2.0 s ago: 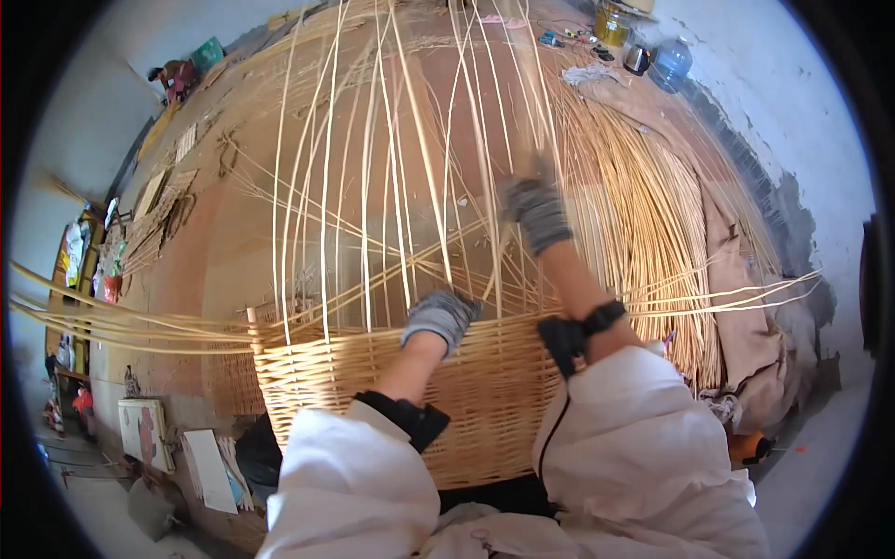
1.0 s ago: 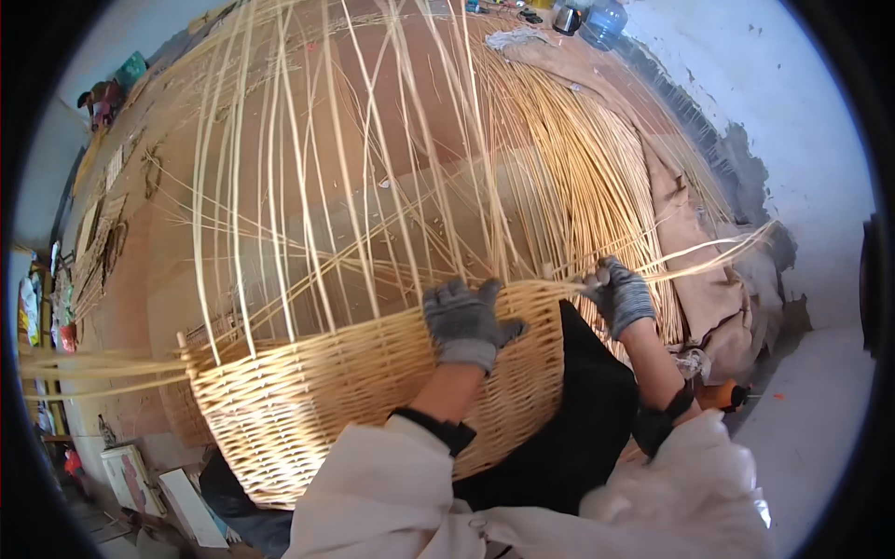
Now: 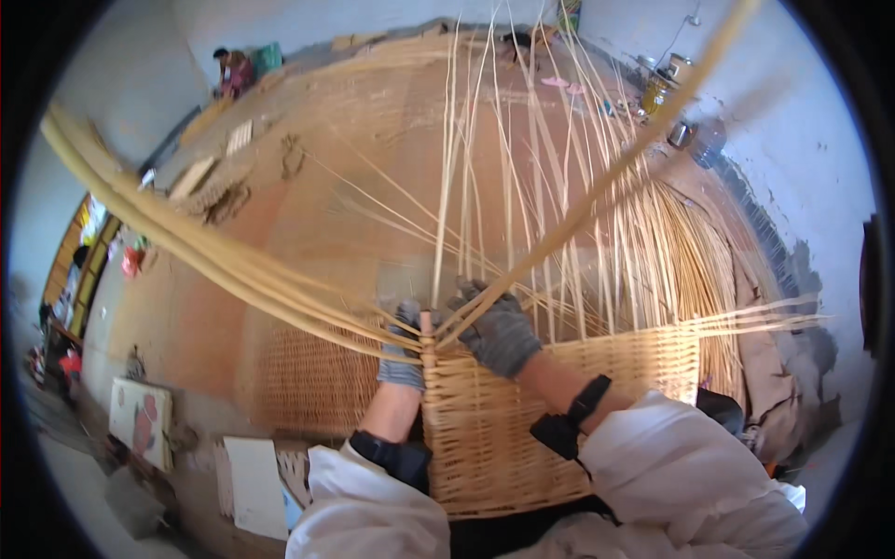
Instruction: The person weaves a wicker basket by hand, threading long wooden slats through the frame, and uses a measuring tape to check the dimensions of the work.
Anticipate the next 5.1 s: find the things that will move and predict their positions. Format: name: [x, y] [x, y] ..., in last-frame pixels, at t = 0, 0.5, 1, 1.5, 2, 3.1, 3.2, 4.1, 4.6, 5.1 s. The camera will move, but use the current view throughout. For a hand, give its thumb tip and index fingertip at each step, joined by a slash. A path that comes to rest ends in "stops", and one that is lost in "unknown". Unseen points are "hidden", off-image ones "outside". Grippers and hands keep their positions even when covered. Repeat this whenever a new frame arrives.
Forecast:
partly woven wicker basket: [559, 412] [533, 429] [546, 418] [549, 416] [552, 414] [555, 412] [555, 414] [558, 402] [556, 405] [582, 395]
left hand: [391, 298]/[415, 295] [454, 357]/[446, 335] [410, 299]/[419, 294] [453, 355]/[418, 311] [427, 357]/[384, 335] [522, 325]/[474, 320] [523, 324]/[475, 318] [587, 360]/[552, 324] [574, 326]/[547, 330] [634, 345]/[627, 314]
right hand: [454, 329]/[452, 295] [396, 338]/[432, 335] [459, 385]/[451, 370] [524, 319]/[522, 307] [578, 301]/[559, 311] [610, 287]/[607, 275] [613, 287]/[611, 278] [551, 266]/[551, 248] [658, 306]/[657, 306] [665, 298]/[662, 294]

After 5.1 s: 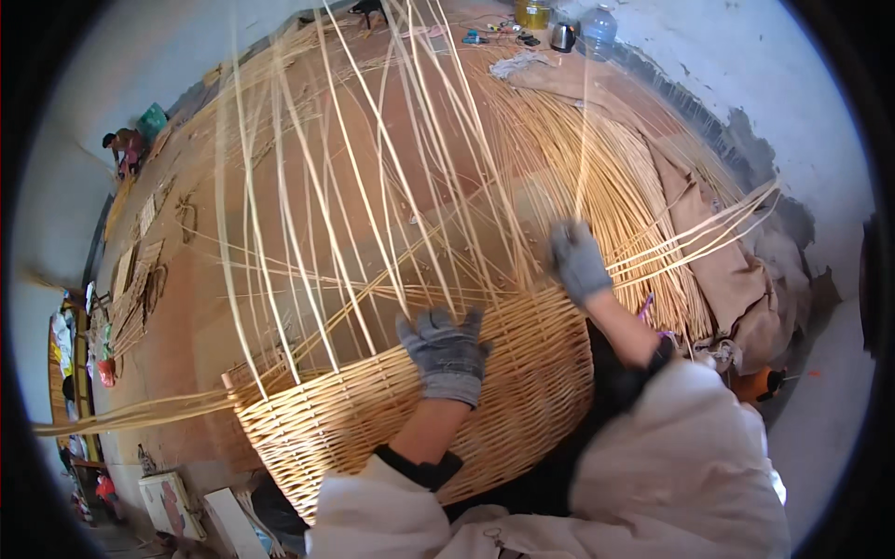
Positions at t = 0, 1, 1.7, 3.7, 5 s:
partly woven wicker basket: [427, 402] [438, 400] [461, 393] [417, 426] [432, 407]
left hand: [489, 326]/[469, 291] [562, 279]/[540, 271] [486, 242]/[474, 232] [313, 372]/[303, 377] [384, 299]/[363, 314]
right hand: [538, 244]/[533, 241] [569, 277]/[555, 254] [539, 324]/[538, 285] [343, 287]/[341, 278] [457, 273]/[443, 281]

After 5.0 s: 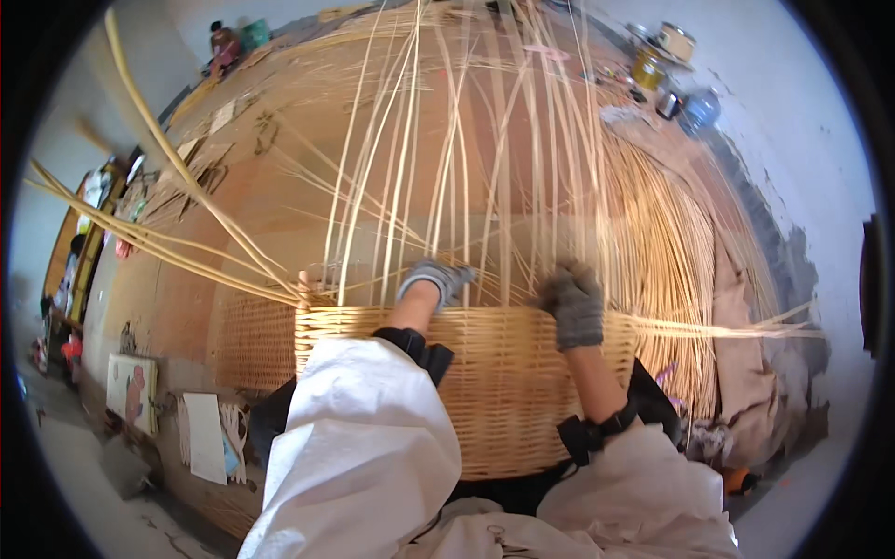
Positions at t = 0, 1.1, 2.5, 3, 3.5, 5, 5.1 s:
partly woven wicker basket: [468, 389] [457, 387] [439, 399] [446, 391] [456, 396] [471, 385] [456, 381]
left hand: [468, 274]/[437, 281] [593, 337]/[583, 306] [359, 311]/[349, 304] [310, 323]/[285, 310] [433, 300]/[405, 295] [575, 345]/[558, 293] [570, 338]/[539, 293]
right hand: [550, 273]/[534, 276] [667, 319]/[667, 306] [404, 261]/[412, 257] [487, 275]/[487, 279] [462, 231]/[464, 220] [582, 286]/[579, 266] [546, 247]/[543, 229]

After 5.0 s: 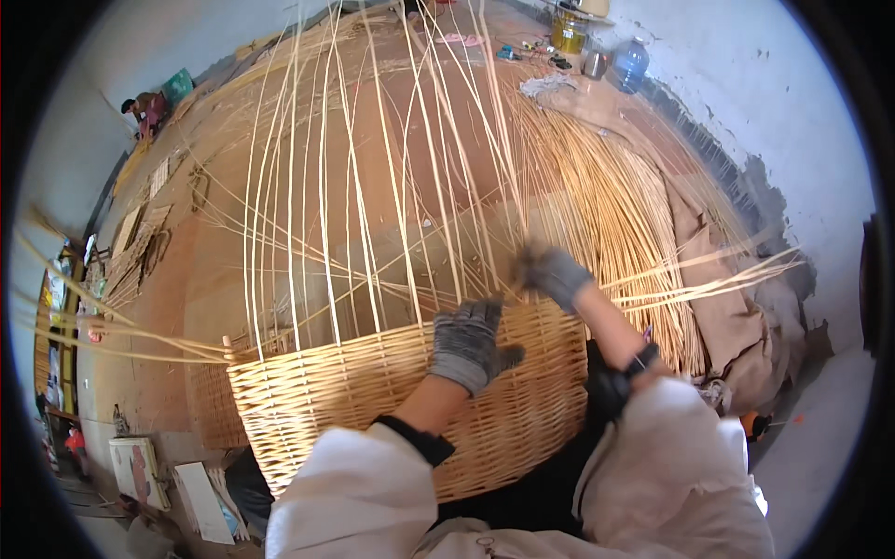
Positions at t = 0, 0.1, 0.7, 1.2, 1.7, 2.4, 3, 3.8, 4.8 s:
partly woven wicker basket: [420, 405] [407, 402] [430, 394] [422, 400] [384, 419] [366, 415] [371, 414] [341, 427] [371, 415]
left hand: [523, 341]/[493, 290] [518, 333]/[476, 293] [524, 330]/[488, 302] [575, 323]/[545, 293] [279, 366]/[267, 358] [287, 361]/[273, 339] [242, 308]/[248, 311] [297, 361]/[276, 345] [270, 334]/[278, 335]
right hand: [523, 274]/[514, 253] [477, 241]/[470, 222] [549, 249]/[543, 229] [589, 296]/[588, 296] [415, 310]/[406, 300] [268, 341]/[270, 334] [294, 241]/[299, 241] [251, 333]/[259, 335] [273, 242]/[277, 242]

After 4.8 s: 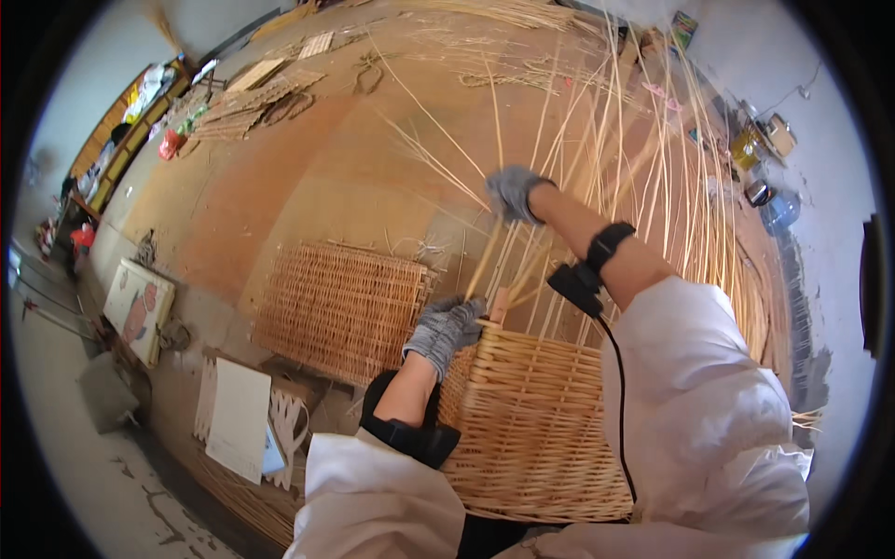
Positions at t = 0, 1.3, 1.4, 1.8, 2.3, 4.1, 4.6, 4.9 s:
partly woven wicker basket: [566, 426] [576, 428] [575, 430] [586, 427] [588, 432] [564, 425] [552, 446] [565, 444]
left hand: [479, 296]/[477, 299] [541, 387]/[551, 332] [529, 396]/[526, 324] [544, 363]/[509, 345] [608, 390]/[592, 335] [502, 351]/[484, 304] [516, 339]/[497, 303] [508, 335]/[507, 326]
right hand: [488, 194]/[494, 198] [592, 328]/[580, 330] [578, 313]/[569, 302] [634, 321]/[621, 318] [633, 276]/[633, 268] [542, 298]/[531, 287] [503, 283]/[496, 294] [558, 342]/[548, 339]

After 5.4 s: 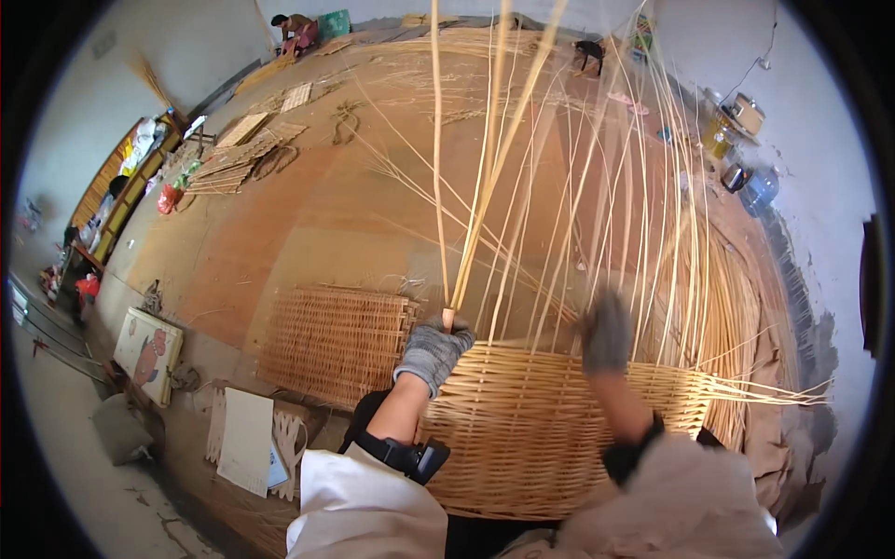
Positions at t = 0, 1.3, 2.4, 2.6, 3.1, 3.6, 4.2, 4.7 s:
partly woven wicker basket: [559, 430] [588, 422] [602, 423] [599, 416] [561, 421] [563, 420] [533, 415] [535, 408]
left hand: [465, 326]/[463, 328] [576, 334]/[555, 301] [669, 327]/[669, 308] [691, 388]/[692, 349] [695, 399]/[685, 364] [470, 334]/[444, 309] [504, 341]/[478, 324] [467, 326]/[466, 327]
right hand: [595, 289]/[588, 289] [654, 327]/[650, 314] [709, 367]/[710, 354] [719, 359]/[719, 346] [716, 391]/[711, 378] [590, 304]/[588, 297] [437, 309]/[444, 302] [427, 324]/[437, 321]

